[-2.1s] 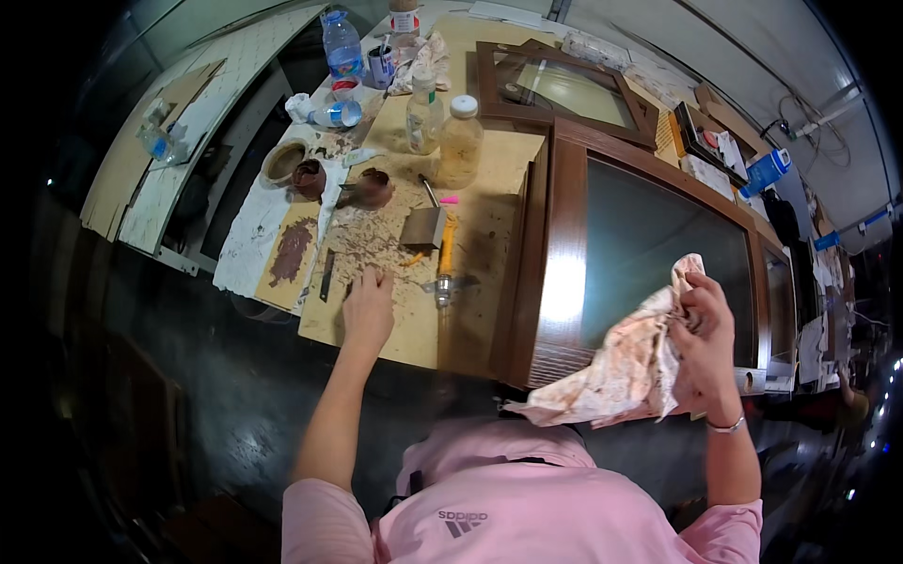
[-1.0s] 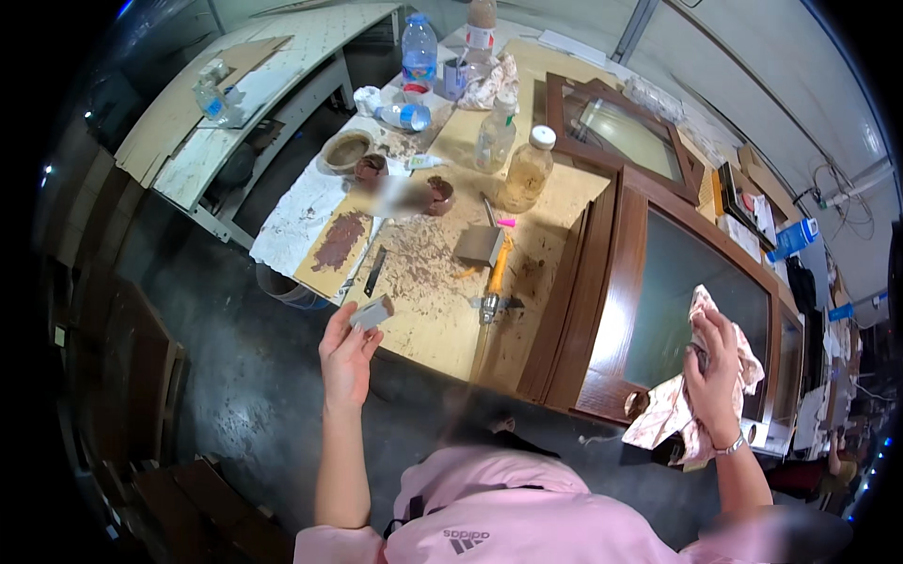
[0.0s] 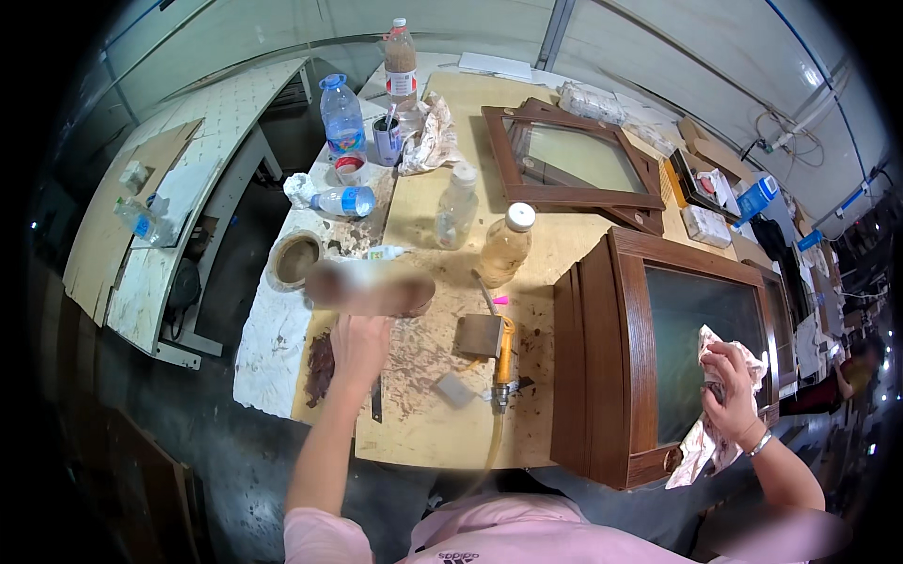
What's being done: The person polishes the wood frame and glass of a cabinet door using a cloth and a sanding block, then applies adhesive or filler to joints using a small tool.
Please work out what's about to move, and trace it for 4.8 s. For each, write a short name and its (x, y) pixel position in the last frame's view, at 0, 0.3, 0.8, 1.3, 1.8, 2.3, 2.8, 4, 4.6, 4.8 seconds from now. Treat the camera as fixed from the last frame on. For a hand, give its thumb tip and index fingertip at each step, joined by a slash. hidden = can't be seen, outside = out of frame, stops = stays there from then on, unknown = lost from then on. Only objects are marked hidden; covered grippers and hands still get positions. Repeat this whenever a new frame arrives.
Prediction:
flat metal putty blade: (356, 293) (343, 288) (321, 278) (322, 282) (330, 286) (328, 285) (325, 286) (319, 287) (299, 296) (303, 314)
left hand: (387, 318)/(386, 303) (347, 292)/(348, 288) (310, 279)/(309, 279) (312, 279)/(310, 280) (321, 284)/(320, 284) (319, 281)/(315, 282) (312, 279)/(312, 281) (308, 281)/(306, 282) (285, 296)/(288, 298) (279, 312)/(282, 317)
right hand: (708, 393)/(706, 363) (693, 383)/(697, 344) stops

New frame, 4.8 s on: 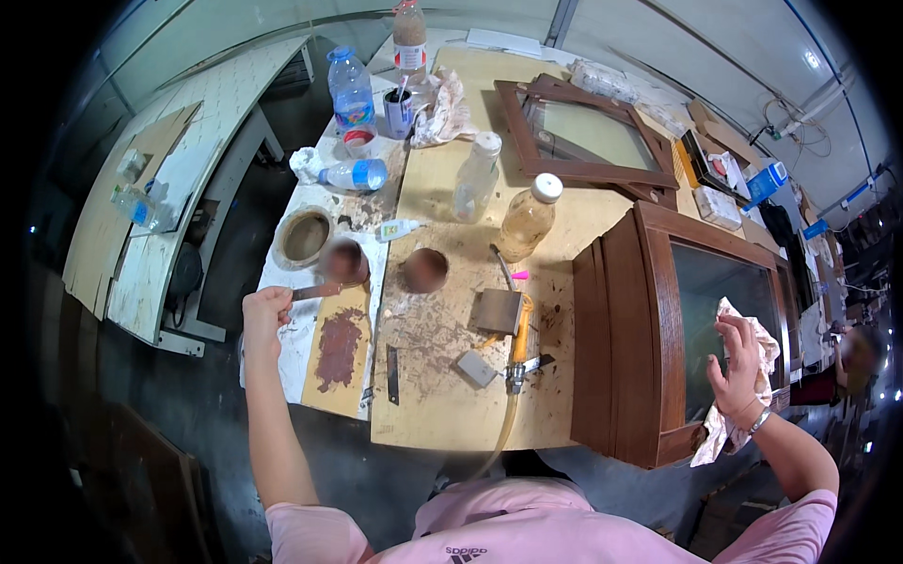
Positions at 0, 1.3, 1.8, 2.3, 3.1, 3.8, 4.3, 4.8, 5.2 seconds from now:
small grey sanding block: (474, 369) (474, 369) (474, 369) (474, 369) (461, 372) (332, 335) (318, 335) (304, 333) (393, 307)
flat metal putty blade: (315, 292) (327, 367) (333, 370) (325, 383) stops
left hand: (289, 290)/(291, 295) (327, 385)/(330, 376) (315, 398)/(318, 380) (377, 392)/(382, 379) (462, 386)/(453, 360) (326, 348)/(318, 321) (317, 346)/(307, 320) (313, 344)/(301, 320) (359, 299)/(388, 285)

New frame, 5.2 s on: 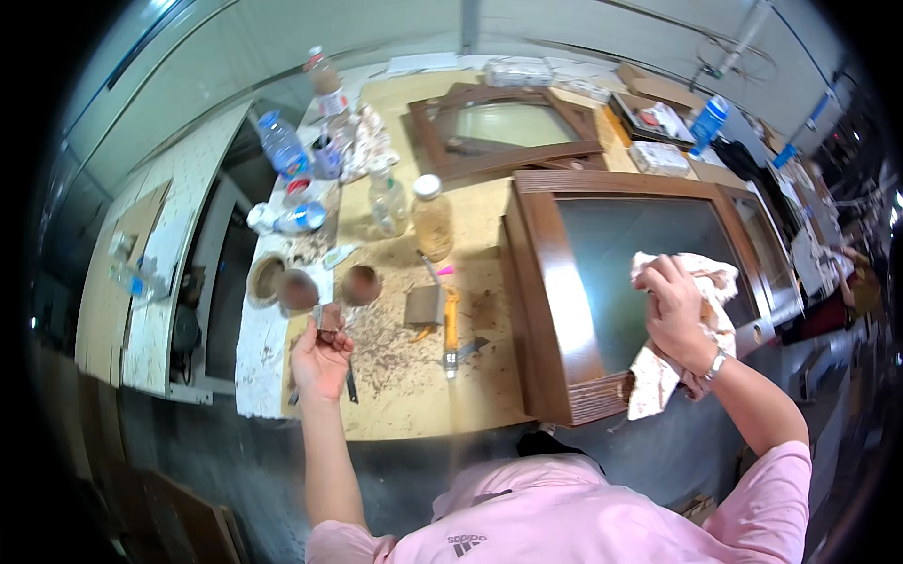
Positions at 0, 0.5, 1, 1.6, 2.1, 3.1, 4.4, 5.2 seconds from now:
stained white cloth: (677, 331) (684, 334) (690, 318) (690, 320) (675, 326) (540, 341) (480, 266) (551, 344)
small grey sanding block: (329, 319) (448, 280) (488, 215) (482, 189) (506, 393) (587, 140) (552, 145) (553, 140)
left hand: (301, 318)/(323, 302) (455, 291)/(441, 260) (487, 223)/(482, 195) (483, 191)/(478, 170) (509, 394)/(491, 359) (535, 339)/(531, 285) (466, 233)/(492, 216) (550, 362)/(559, 336)
right hand: (654, 297)/(643, 286) (691, 309)/(700, 278) (675, 332)/(686, 307) (677, 336)/(687, 310) (659, 350)/(667, 320) (585, 148)/(592, 149) (550, 161)/(569, 156) (550, 157)/(567, 155)

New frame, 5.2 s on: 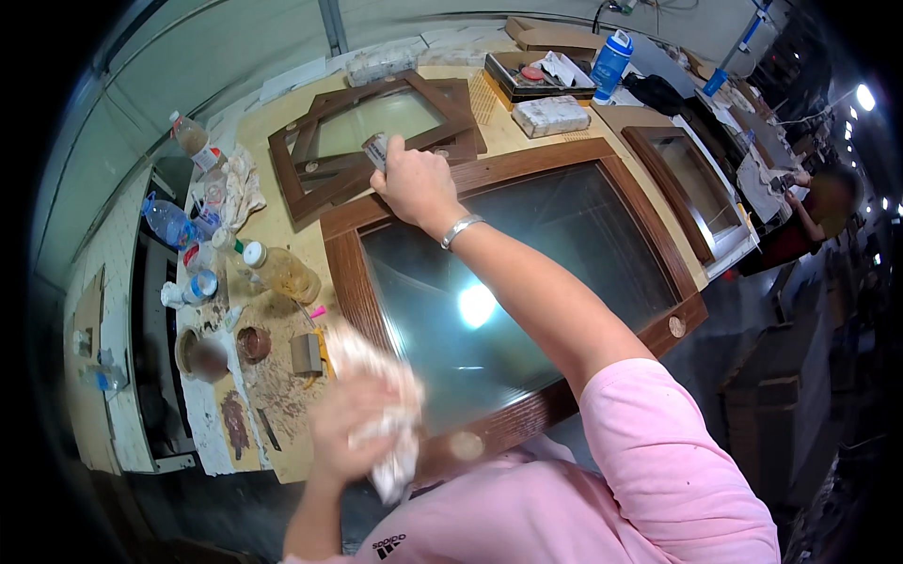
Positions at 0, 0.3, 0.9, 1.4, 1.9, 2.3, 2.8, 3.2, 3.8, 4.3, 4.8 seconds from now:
stained white cloth: (381, 402) (320, 295) (383, 461) (353, 445) (347, 474) (378, 331) (366, 317) (368, 317) (363, 325) (532, 350) (545, 345)
small grey sanding block: (378, 151) (355, 155) (376, 148) (364, 157) (369, 142) (588, 290) (667, 414) (691, 369) (699, 323) (728, 343) (675, 197)
left hand: (385, 420)/(386, 393) (339, 284)/(331, 257) (404, 495)/(395, 483) (388, 459)/(374, 450) (346, 471)/(331, 458) (414, 333)/(408, 314) (416, 326)/(411, 313) (407, 323)/(402, 308) (387, 336)/(386, 319) (546, 412)/(572, 381) (562, 402)/(593, 374)
right hand: (376, 173)/(398, 162) (372, 173)/(392, 161) (374, 168)/(396, 155) (368, 179)/(385, 161) (373, 165)/(382, 141) (597, 309)/(573, 264) (651, 417)/(670, 401) (680, 367)/(691, 360) (695, 323)/(708, 321) (721, 341)/(725, 339) (668, 214)/(668, 197)

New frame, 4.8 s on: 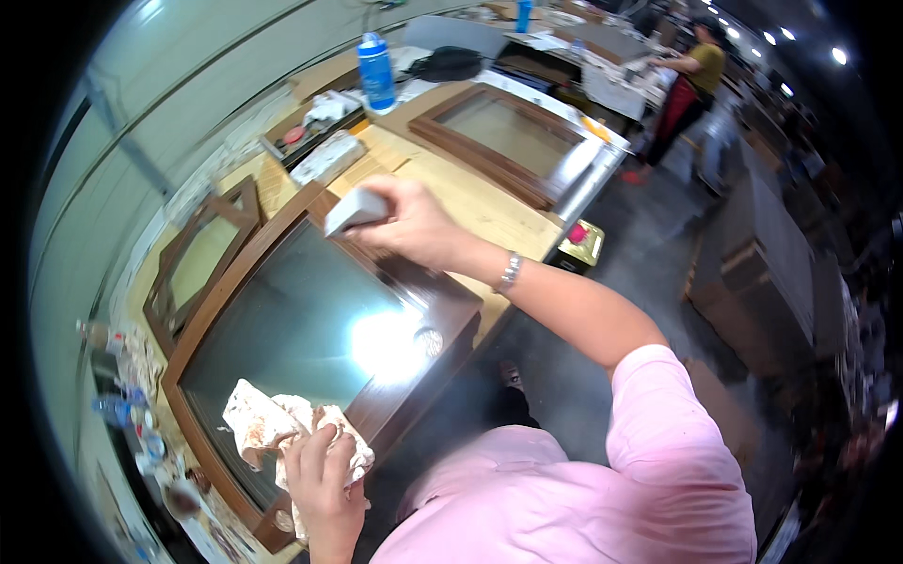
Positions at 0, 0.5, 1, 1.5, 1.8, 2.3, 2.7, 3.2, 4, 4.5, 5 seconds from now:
stained white cloth: (289, 434) (487, 279) (346, 421) (313, 546) outside (276, 563) (283, 505) outside (286, 419) (287, 421) (288, 427)
small grey sanding block: (356, 211) (291, 260) (300, 267) (306, 262) (307, 263) (321, 241) (326, 239) (322, 244) (353, 181) (307, 174) (363, 234)
left hand: (353, 471)/(347, 444) (553, 304)/(550, 281) (418, 433)/(400, 421) (345, 499)/(316, 496) (313, 557)/(289, 551) (287, 559)/(268, 556) (345, 488)/(328, 475) (279, 562)/(262, 563) (366, 389)/(347, 380) (362, 405)/(342, 393) (358, 412)/(338, 398)
right hand: (351, 239)/(350, 216) (295, 272)/(295, 262) (304, 282)/(304, 272) (308, 275)/(309, 268) (310, 276)/(304, 269) (319, 259)/(314, 250) (325, 252)/(320, 242) (323, 253)/(320, 244) (351, 192)/(344, 181) (307, 188)/(304, 182) (366, 243)/(355, 231)

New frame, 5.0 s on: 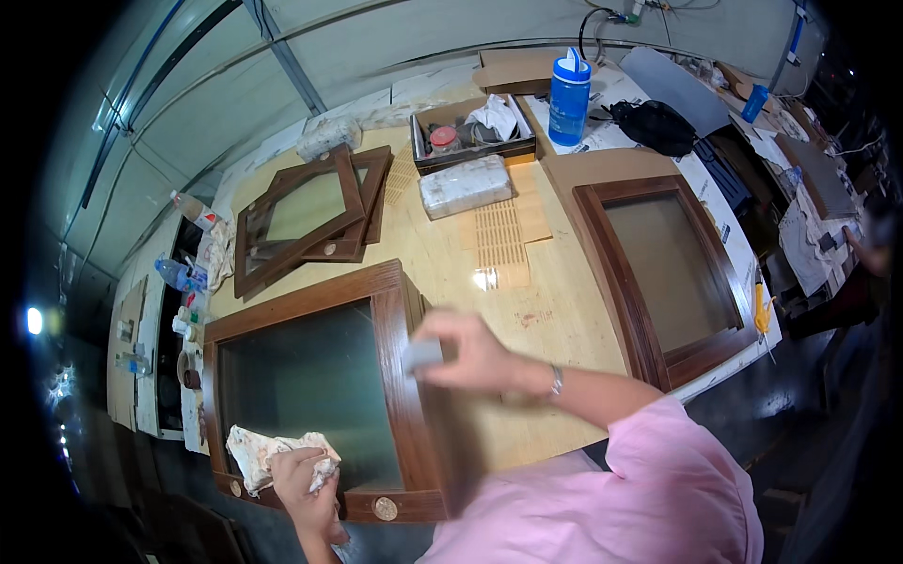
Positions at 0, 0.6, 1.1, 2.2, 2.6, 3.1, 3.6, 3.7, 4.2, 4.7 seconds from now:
stained white cloth: (275, 458) (281, 455) (302, 462) (372, 328) (388, 382) (385, 385) (357, 267) (380, 240) (416, 328) (598, 431)
small grey sanding block: (422, 355) (431, 356) (437, 528) (424, 520) (425, 476) (320, 488) (281, 451) (281, 457) (288, 453) hidden
left hand: (335, 478)/(325, 462) (334, 469)/(325, 457) (323, 454)/(314, 431) (384, 338)/(408, 312) (372, 444)/(376, 403) (323, 498)/(292, 464) (282, 459)/(270, 435) (280, 462)/(267, 438) (283, 465)/(265, 431) (250, 463)/(249, 442)
right hand: (420, 366)/(416, 347) (433, 385)/(429, 366) (452, 529)/(435, 510) (429, 533)/(421, 502) (420, 496)/(428, 466) (354, 505)/(350, 467) (381, 261)/(384, 244) (378, 244)/(386, 234) (448, 329)/(448, 317) (620, 425)/(623, 422)

